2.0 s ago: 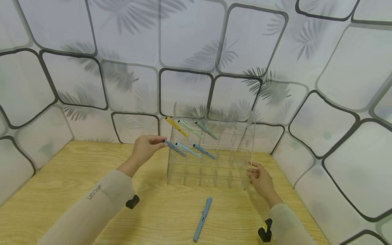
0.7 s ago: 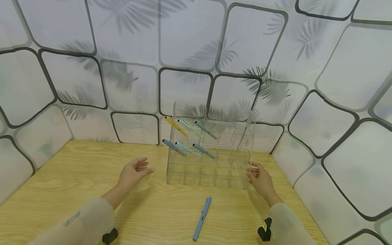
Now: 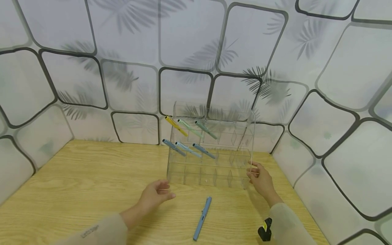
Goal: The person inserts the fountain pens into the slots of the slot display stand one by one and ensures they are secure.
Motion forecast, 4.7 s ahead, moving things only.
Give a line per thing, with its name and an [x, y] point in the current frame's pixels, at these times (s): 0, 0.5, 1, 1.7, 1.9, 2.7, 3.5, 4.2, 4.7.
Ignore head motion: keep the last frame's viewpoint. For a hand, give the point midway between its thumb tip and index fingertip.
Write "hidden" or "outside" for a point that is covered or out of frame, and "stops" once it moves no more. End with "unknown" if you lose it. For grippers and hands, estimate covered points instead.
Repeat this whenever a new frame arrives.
blue fountain pen: [202, 218] [202, 218] [202, 218] [203, 219] [203, 219] [201, 216] [206, 210] [197, 183] [182, 170]
left hand: [172, 188] [192, 197] [204, 202] [208, 208] [207, 209] [204, 208] [205, 198] [190, 177] [176, 167]

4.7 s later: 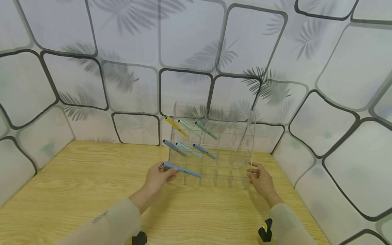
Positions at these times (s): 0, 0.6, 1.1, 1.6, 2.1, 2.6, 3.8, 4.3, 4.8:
blue fountain pen: [182, 170] [168, 165] [170, 167] [171, 170] stops
left hand: [176, 167] [164, 162] [166, 165] [169, 167] [170, 167] [166, 162] stops

